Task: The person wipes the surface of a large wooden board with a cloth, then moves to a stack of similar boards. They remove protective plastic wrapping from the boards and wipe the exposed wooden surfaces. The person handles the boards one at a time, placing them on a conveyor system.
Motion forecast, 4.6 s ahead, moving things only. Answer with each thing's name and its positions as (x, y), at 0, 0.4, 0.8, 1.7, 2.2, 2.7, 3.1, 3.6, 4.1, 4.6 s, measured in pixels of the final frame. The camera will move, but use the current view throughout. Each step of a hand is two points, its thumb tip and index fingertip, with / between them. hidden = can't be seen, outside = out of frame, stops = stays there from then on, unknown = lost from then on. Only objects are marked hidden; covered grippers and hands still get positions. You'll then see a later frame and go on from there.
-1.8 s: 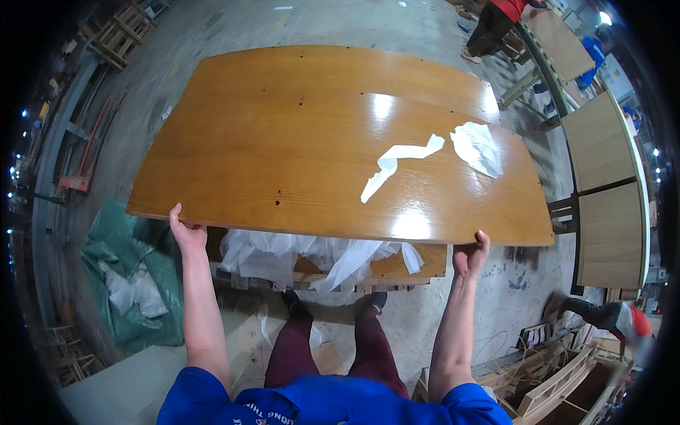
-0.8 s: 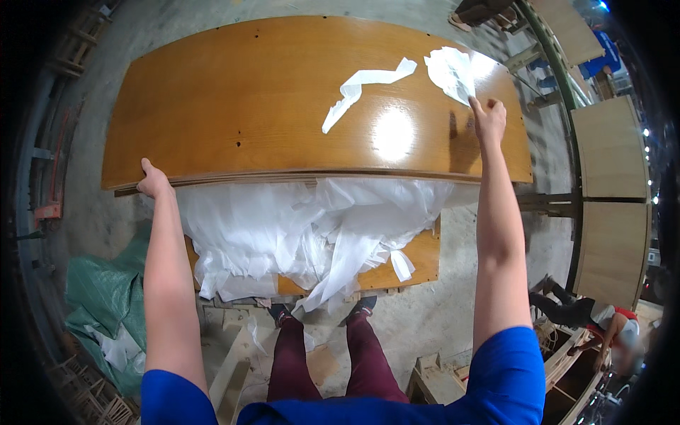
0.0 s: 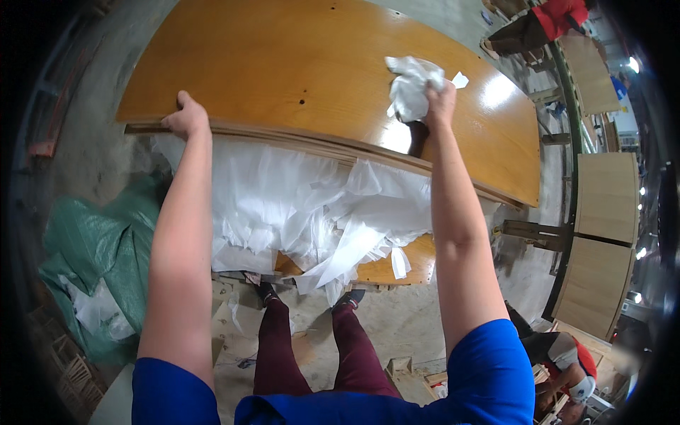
glossy wooden board: (335, 74) (442, 198) stops
glossy wooden board: (297, 260) (297, 260) (297, 260) (297, 260) (297, 260) (305, 263) (299, 276) (276, 278) (286, 285) (303, 299)
crumpled white foam scrap: (411, 90) (379, 99) (397, 98) (102, 310) hidden hidden hidden hidden hidden hidden
narrow white foam strip: (430, 76) (385, 73) (405, 86) (101, 308) hidden hidden hidden hidden hidden hidden
left hand: (184, 91)/(172, 117) (238, 291)/(236, 284) (267, 351)/(263, 348) (113, 321)/(110, 309) (286, 313)/(287, 310) (269, 266)/(269, 270) (220, 272)/(227, 267) (205, 286)/(219, 275) (262, 288)/(260, 281) (282, 304)/(277, 301)
right hand: (425, 81)/(432, 79) (380, 74)/(403, 59) (414, 93)/(419, 90) (310, 306)/(311, 301) (391, 280)/(397, 276) (418, 256)/(417, 265) (402, 296)/(400, 298) (374, 298)/(367, 293) (403, 307)/(400, 301) (411, 318)/(417, 324)

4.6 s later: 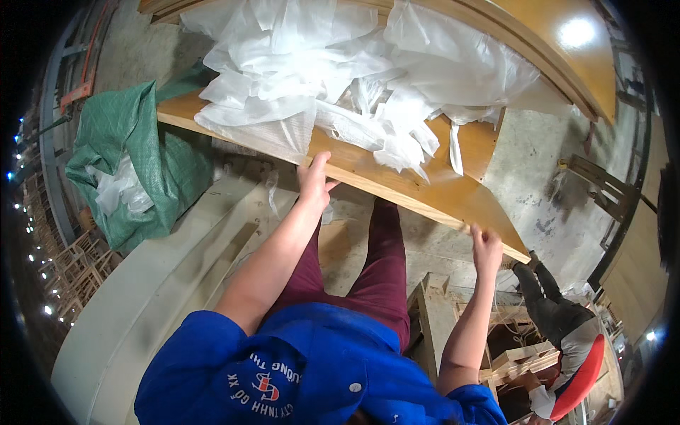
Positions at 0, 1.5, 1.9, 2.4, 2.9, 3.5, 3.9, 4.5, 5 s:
glossy wooden board: (356, 161) (339, 193) (356, 224) (387, 40) (384, 11) outside (560, 39) stops
long white foam wrapping sheet: hidden hidden hidden hidden hidden (388, 114) (388, 114) (355, 123) (318, 122)
left hand: (326, 153)/(323, 154) (260, 189)/(269, 179) (236, 271)/(250, 251) (143, 161)/(159, 123) (235, 49)/(253, 38) outside (282, 85)/(254, 88) (332, 122)/(329, 118) (299, 123)/(297, 134)
right hand: (474, 226)/(479, 239) (465, 275)/(462, 265) (507, 366)/(508, 350) (585, 300)/(592, 265) (542, 149)/(534, 132) (570, 31)/(555, 39) (458, 141)/(461, 144) (405, 115)/(412, 116) (345, 101)/(363, 90)

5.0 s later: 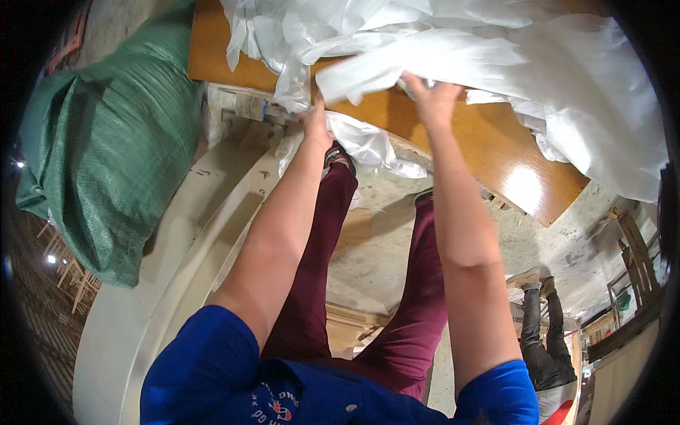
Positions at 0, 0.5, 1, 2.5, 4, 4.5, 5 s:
long white foam wrapping sheet: (367, 133) (381, 185) (332, 199) (40, 265) (42, 276) hidden hidden
white foam wrapping sheet: hidden (459, 116) (459, 116) (459, 116) (459, 116) (405, 98) (410, 74)
left hand: (323, 89)/(318, 101) (384, 218)/(389, 227) (367, 256)/(365, 252) (82, 210)/(85, 202) (97, 268)/(100, 266) (222, 137)/(221, 133) (223, 117)/(218, 116)
right hand: (409, 71)/(442, 58) (364, 245)/(364, 240) (322, 119)/(335, 103) (205, 220)/(231, 212) (386, 221)/(389, 218) (343, 87)/(345, 75) (335, 88)/(341, 73)

